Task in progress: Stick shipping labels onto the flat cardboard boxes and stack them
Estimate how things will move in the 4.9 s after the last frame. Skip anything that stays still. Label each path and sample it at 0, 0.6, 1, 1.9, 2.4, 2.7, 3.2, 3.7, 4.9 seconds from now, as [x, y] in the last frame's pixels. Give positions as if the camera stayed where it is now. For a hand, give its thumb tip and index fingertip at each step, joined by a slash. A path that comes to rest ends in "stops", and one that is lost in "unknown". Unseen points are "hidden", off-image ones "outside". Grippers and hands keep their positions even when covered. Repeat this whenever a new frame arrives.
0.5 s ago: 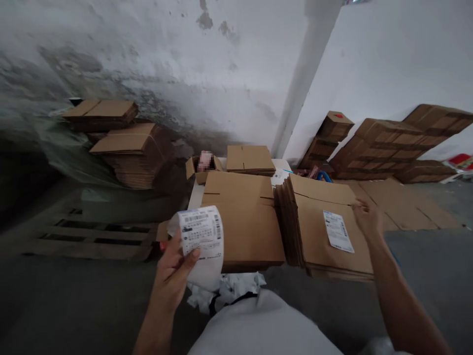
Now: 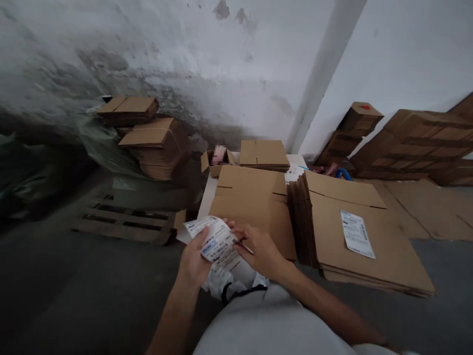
strip of shipping labels: [214, 245] [205, 235] [187, 219] [192, 229] [218, 221] [197, 229] [194, 231] [189, 225] [192, 227]
flat cardboard box: [250, 209] [250, 209] [250, 209] [266, 196] [331, 225] [331, 225] [331, 225] [331, 225] hidden
flat cardboard box: hidden hidden hidden hidden [227, 205] [227, 205] [227, 205] [227, 205] [359, 223]
white shipping label: [224, 251] [217, 245] [252, 217] [270, 221] [339, 239] [339, 239] [339, 239] [339, 239] hidden
white shipping label: hidden hidden hidden hidden hidden [198, 240] [199, 248] [247, 216] [359, 236]
left hand: [210, 228]/[220, 223] [215, 224]/[220, 221] [179, 207]/[185, 204] [195, 215]/[202, 210] [224, 246]/[236, 238] [202, 221]/[217, 219] [196, 218]/[210, 211] [177, 217]/[183, 212] [192, 219]/[199, 213]
right hand: [240, 245]/[232, 232] [227, 237]/[222, 234] [258, 199]/[261, 199] [327, 215]/[337, 209] unknown

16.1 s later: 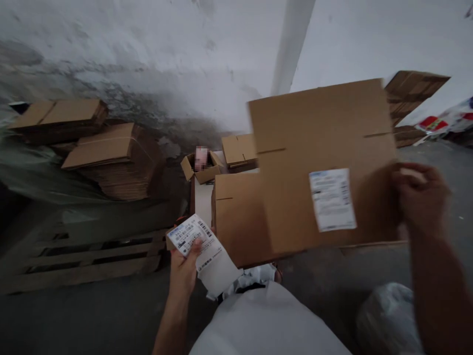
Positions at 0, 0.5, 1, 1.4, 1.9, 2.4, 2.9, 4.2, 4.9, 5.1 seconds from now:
strip of shipping labels: [200, 251] [222, 240] [220, 252] [220, 248] [218, 250] [220, 249] hidden [218, 244] [214, 263] [213, 257]
flat cardboard box: [327, 168] [362, 195] [362, 195] [362, 195] [362, 195] [362, 195] [362, 195] hidden hidden hidden
white shipping label: [333, 199] [367, 202] [367, 202] [367, 202] [367, 202] [367, 202] [367, 202] hidden hidden hidden
white shipping label: hidden [240, 242] [234, 266] [232, 263] [231, 263] [235, 263] hidden [361, 205] stops
white shipping label: hidden hidden hidden hidden hidden hidden hidden [222, 243] [222, 270] [224, 266]
left hand: [201, 240]/[199, 232] [249, 253]/[247, 240] [217, 237]/[227, 228] [223, 238]/[231, 231] [218, 240]/[225, 231] [223, 241]/[229, 236] unknown
right hand: [407, 170]/[415, 161] [264, 224]/[262, 217] [239, 252]/[235, 243] [238, 251]/[234, 246] [235, 250]/[229, 242] [241, 249]/[235, 248] unknown

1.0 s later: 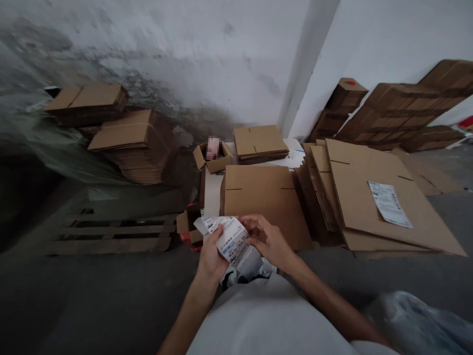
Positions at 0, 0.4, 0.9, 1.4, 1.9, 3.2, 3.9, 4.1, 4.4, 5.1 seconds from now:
strip of shipping labels: [228, 240] [228, 236] [226, 237] [228, 237] hidden [227, 232] [221, 249] [221, 244] [225, 244] [213, 236]
white shipping label: [242, 254] [240, 251] [239, 251] [243, 251] hidden [385, 207] stops
white shipping label: hidden hidden hidden hidden hidden [231, 232] [229, 257] [231, 253] [235, 254] [258, 224]

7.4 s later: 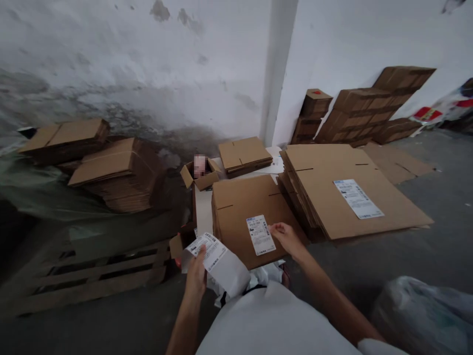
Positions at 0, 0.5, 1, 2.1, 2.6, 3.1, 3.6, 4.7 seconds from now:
strip of shipping labels: [214, 259] [204, 259] [202, 251] [221, 255] [211, 255] [210, 258] [215, 249] [223, 258]
flat cardboard box: [255, 217] [247, 219] [349, 186] [349, 186] [349, 186] [349, 186] hidden hidden
flat cardboard box: hidden hidden [246, 220] [246, 220] [246, 220] [255, 210] [355, 179] [355, 179]
white shipping label: [260, 235] [244, 240] [355, 194] [355, 194] [355, 194] [355, 194] hidden hidden
white shipping label: hidden hidden [202, 245] [237, 265] [259, 236] [253, 232] [364, 187] [364, 187]
white shipping label: hidden hidden hidden hidden hidden hidden [216, 248] [260, 225]
left hand: [207, 247]/[211, 246] [201, 248]/[203, 247] [207, 243]/[204, 233] [215, 241]/[219, 235] [204, 249]/[207, 245] [209, 251]/[210, 249] [220, 249]/[214, 237] [223, 249]/[223, 248]
right hand: [272, 223]/[276, 225] [285, 222]/[292, 212] [373, 176]/[377, 167] [235, 247]/[233, 252] [253, 228]/[255, 216] [290, 219]/[298, 202] unknown

